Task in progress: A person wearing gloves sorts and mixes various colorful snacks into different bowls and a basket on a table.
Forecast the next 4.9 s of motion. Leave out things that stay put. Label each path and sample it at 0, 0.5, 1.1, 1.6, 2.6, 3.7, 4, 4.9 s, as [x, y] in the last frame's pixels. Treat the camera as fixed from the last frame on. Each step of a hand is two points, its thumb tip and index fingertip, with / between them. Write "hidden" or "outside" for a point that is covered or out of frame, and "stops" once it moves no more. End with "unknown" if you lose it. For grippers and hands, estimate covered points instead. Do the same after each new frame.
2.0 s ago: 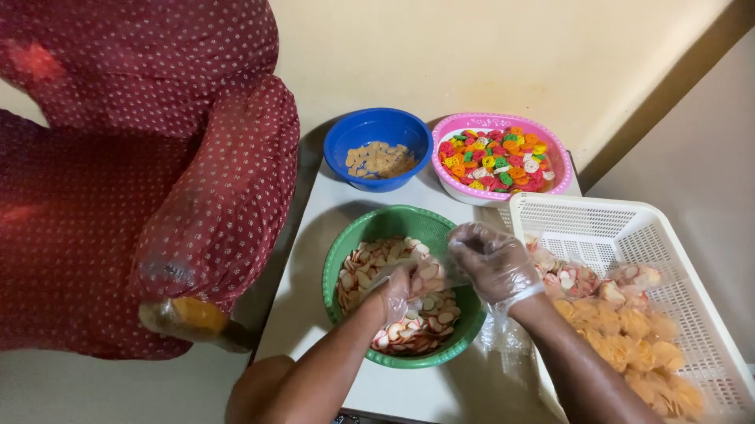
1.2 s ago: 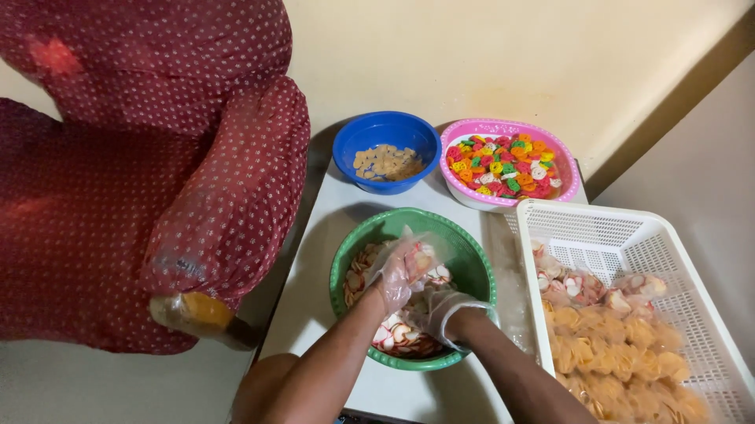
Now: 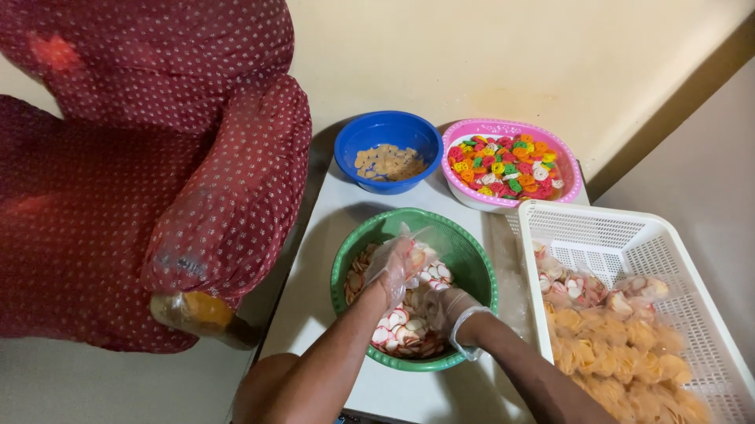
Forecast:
small clear bag of red-edged chips: [416, 256] [416, 261] [427, 271] [436, 281] [443, 288] [422, 258] stops
handful of red-edged white chips: hidden [446, 286] [474, 251] [451, 259] hidden hidden hidden hidden
left hand: [406, 225]/[412, 252] [414, 241]/[414, 258] [418, 249]/[433, 256] [419, 265]/[435, 273] [439, 260]/[447, 272] [415, 238]/[411, 255] [411, 231]/[429, 241] [408, 229]/[430, 241]
right hand: [434, 325]/[428, 306] [443, 295]/[439, 281] [472, 257]/[469, 237] [462, 272]/[453, 255] [454, 266]/[452, 268] [426, 325]/[423, 309] [404, 352]/[408, 312] [409, 338]/[403, 317]

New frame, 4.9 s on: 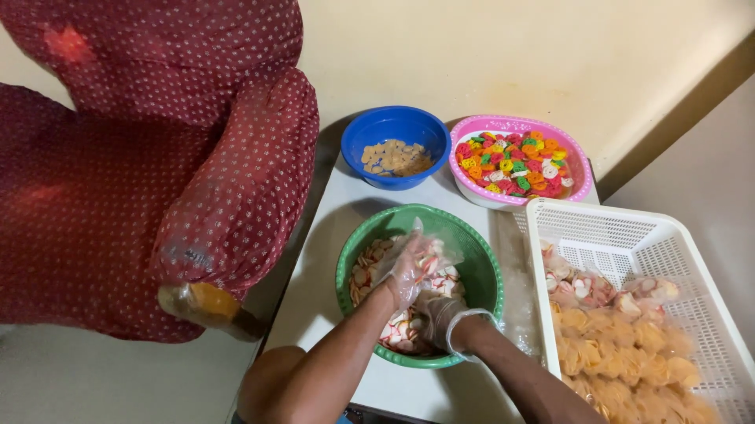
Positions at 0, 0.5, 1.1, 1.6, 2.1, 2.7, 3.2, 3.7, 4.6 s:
small clear bag of red-edged chips: [428, 254] [428, 258] [425, 256] [420, 254] [429, 264] [435, 265] [444, 273] [446, 273] [452, 271]
handful of red-edged white chips: hidden hidden [425, 304] [466, 260] [465, 248] hidden hidden hidden hidden
left hand: [416, 226]/[439, 239] [418, 228]/[439, 237] [411, 216]/[429, 232] [404, 220]/[416, 238] [421, 235]/[430, 249] [433, 234]/[446, 254] [440, 244]/[455, 267] [453, 250]/[456, 269] [451, 241]/[464, 254]
right hand: [415, 335]/[409, 314] [413, 331]/[406, 303] [433, 294]/[429, 293] [470, 265]/[466, 253] [471, 253]/[468, 234] [466, 254]/[469, 247] [463, 253]/[461, 259] [468, 247]/[463, 251] [436, 289]/[448, 259]

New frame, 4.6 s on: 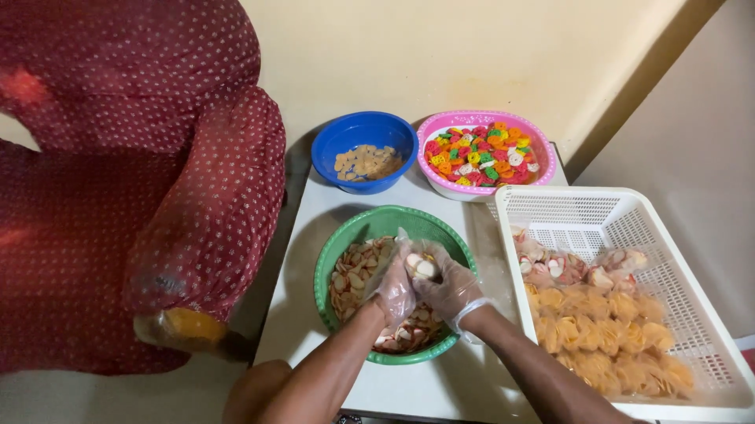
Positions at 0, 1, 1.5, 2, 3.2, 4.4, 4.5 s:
small clear bag of red-edged chips: [421, 266] [530, 225] [568, 216] [573, 220] [560, 248] stops
left hand: [416, 237]/[431, 249] [522, 236]/[516, 234] [563, 223]/[553, 222] [573, 212]/[559, 220] [497, 233]/[502, 229] [323, 283]/[318, 295] [326, 286]/[322, 295]
right hand: [409, 286]/[418, 255] [531, 239]/[537, 210] [570, 224]/[574, 203] [572, 229]/[570, 209] [580, 247]/[573, 207] [469, 306]/[462, 281] [468, 305]/[462, 282]

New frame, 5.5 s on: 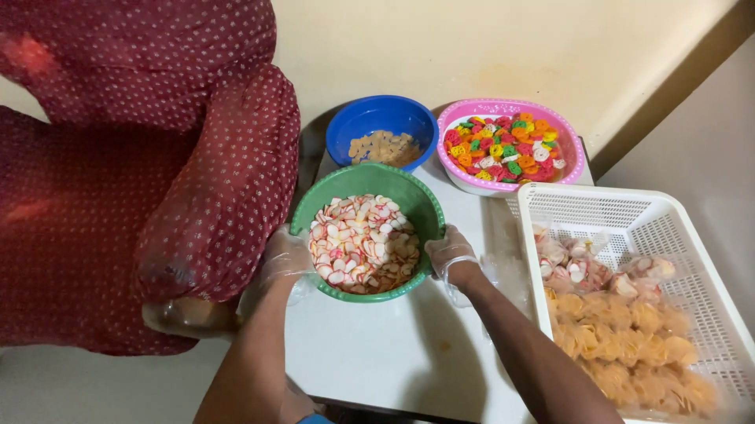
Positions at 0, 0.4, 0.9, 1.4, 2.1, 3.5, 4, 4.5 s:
pink bowl of multicolored snacks: [511, 146] [511, 146] [511, 146] [511, 146] [511, 146] [513, 146] [533, 130] [549, 127]
white plastic basket of bagged snacks: [630, 302] [630, 302] [630, 302] [635, 307] [626, 321] [624, 314] stops
left hand: [302, 234]/[301, 234] [318, 229]/[304, 223] [393, 211]/[370, 192] [513, 268]/[503, 282] [547, 306]/[535, 267] [481, 175]/[465, 179] [490, 162]/[477, 166] [485, 167]/[479, 171]
right hand: [434, 273]/[435, 255] [414, 257]/[421, 237] [478, 218]/[486, 207] [536, 237]/[538, 248] [537, 281]/[537, 268] [555, 174]/[565, 180] [588, 163]/[590, 165] [633, 165]/[628, 169]

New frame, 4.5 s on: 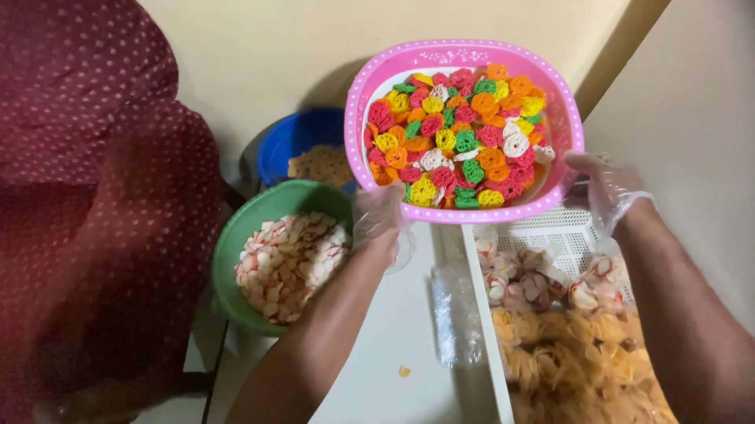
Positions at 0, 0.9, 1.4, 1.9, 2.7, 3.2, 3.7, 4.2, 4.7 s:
green bowl of red-edged white chips: [291, 257] [291, 257] [291, 257] [291, 257] [291, 257] [293, 244] [298, 235] [398, 138] [451, 131]
pink bowl of multicolored snacks: [464, 132] [432, 378] outside [405, 399] [411, 379] [405, 377] stops
left hand: [401, 186]/[398, 190] outside unknown
right hand: [563, 159]/[562, 162] [534, 363]/[536, 358] [480, 399]/[487, 392] [476, 349]/[480, 351] [473, 313]/[473, 315] [365, 288]/[389, 268] [356, 260]/[378, 249] [443, 176]/[462, 174] [492, 162]/[504, 166]

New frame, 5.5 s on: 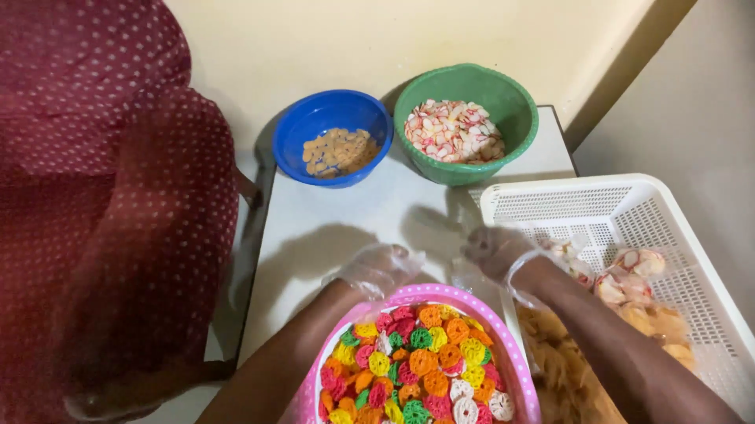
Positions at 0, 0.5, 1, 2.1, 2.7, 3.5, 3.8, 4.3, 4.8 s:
pink bowl of multicolored snacks: [413, 371] [418, 371] [369, 303] [364, 272] [361, 276] [362, 266] [361, 273] [359, 278] [356, 287]
white plastic basket of bagged snacks: [606, 300] [606, 300] [606, 300] [624, 315] [611, 295] stops
left hand: [415, 257]/[393, 258] [363, 322]/[344, 320] [293, 289]/[269, 320] [291, 279]/[283, 279] [293, 289]/[283, 280] [294, 280]/[283, 275] [289, 283]/[282, 276] [282, 293]/[281, 288] [357, 284]/[322, 255]
right hand: [461, 256]/[467, 250] [450, 312]/[448, 302] [443, 240]/[443, 233] [493, 267]/[505, 253] [478, 268]/[490, 258] [483, 273]/[493, 268] [467, 293]/[466, 289] [465, 312]/[465, 311] [464, 313]/[471, 310]

